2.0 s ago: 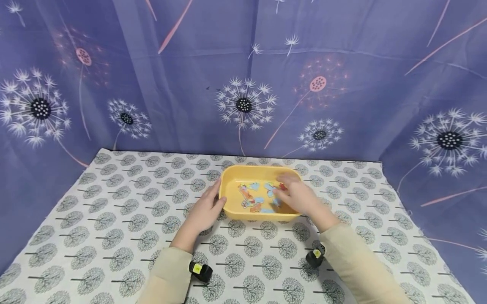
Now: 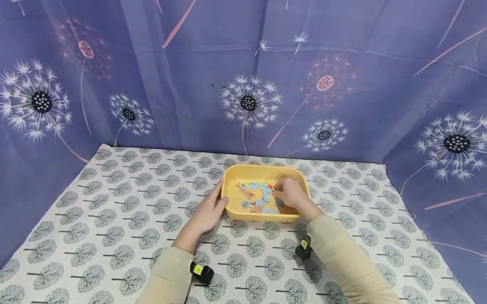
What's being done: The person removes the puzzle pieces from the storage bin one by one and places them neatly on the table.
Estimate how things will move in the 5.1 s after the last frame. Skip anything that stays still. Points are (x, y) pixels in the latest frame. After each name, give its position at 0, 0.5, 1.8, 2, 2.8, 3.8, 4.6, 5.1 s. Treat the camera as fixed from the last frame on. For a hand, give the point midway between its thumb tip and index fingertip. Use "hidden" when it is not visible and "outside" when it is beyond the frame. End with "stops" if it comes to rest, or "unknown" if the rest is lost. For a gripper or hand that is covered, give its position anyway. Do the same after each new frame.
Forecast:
red puzzle piece: (271, 187) (270, 188) (276, 181) (278, 180) (308, 177) (328, 186) (327, 192) (326, 195)
right hand: (276, 191) (273, 191) (280, 180) (282, 179) (311, 178) (330, 187) (332, 192) (333, 194)

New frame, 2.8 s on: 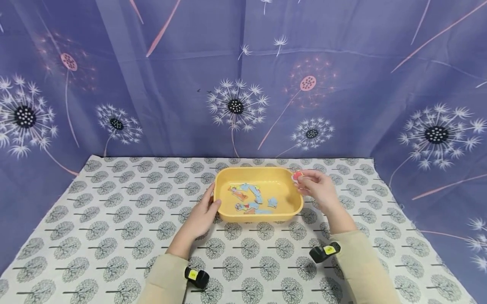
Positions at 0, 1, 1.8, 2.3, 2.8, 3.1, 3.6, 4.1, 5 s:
red puzzle piece: (298, 176) (318, 183) (318, 189) (317, 192) stops
right hand: (301, 176) (320, 184) (323, 188) (324, 191) (328, 191) (330, 188) (324, 185) (320, 181) (298, 175)

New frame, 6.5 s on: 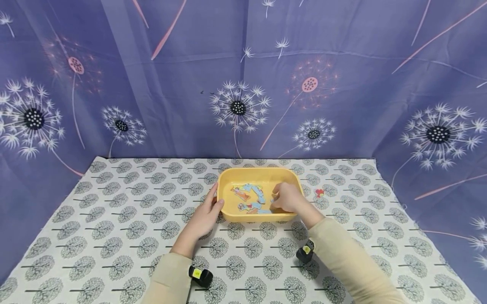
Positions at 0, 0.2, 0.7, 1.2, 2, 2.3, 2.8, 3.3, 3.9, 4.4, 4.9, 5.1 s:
light blue puzzle piece: (275, 199) (274, 200) (270, 199) (266, 197) (267, 194) (271, 192) (282, 186) (296, 182) (310, 183) (322, 184) (328, 186) (329, 186)
right hand: (275, 201) (275, 201) (268, 199) (270, 198) (274, 191) (277, 188) (288, 183) (303, 180) (316, 181) (328, 183) (334, 184) (337, 185)

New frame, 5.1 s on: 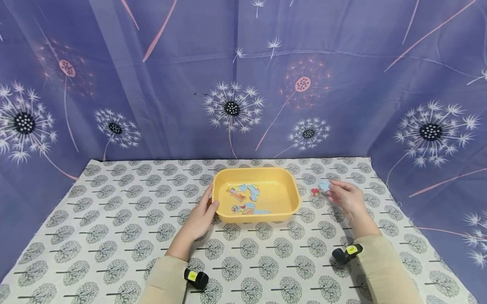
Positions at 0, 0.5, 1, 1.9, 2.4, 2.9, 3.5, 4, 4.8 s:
right hand: (332, 184) (334, 186) (335, 186) (338, 187) (340, 186) (333, 181) (319, 177) (308, 175) (282, 174)

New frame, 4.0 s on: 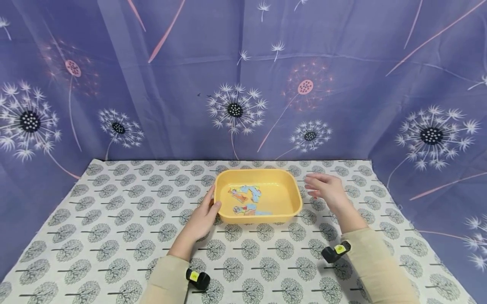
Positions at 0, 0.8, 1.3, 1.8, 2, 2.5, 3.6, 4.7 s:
blue and yellow puzzle piece: (253, 190) (253, 190) (253, 190) (253, 190) (253, 190) (254, 190) (261, 189) (267, 184)
right hand: (309, 177) (284, 175) (271, 178) (263, 181) (261, 184) (260, 188) (258, 192) (270, 180)

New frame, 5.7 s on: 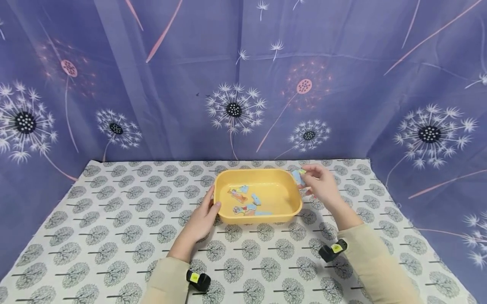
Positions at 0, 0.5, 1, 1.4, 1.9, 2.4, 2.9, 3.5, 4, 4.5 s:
blue and yellow puzzle piece: (298, 176) (318, 176) (328, 180) (338, 180) (345, 184) (342, 187) (339, 189) stops
right hand: (304, 172) (323, 174) (336, 179) (346, 179) (354, 180) (351, 184) (347, 186) (355, 187) (357, 185) (349, 179)

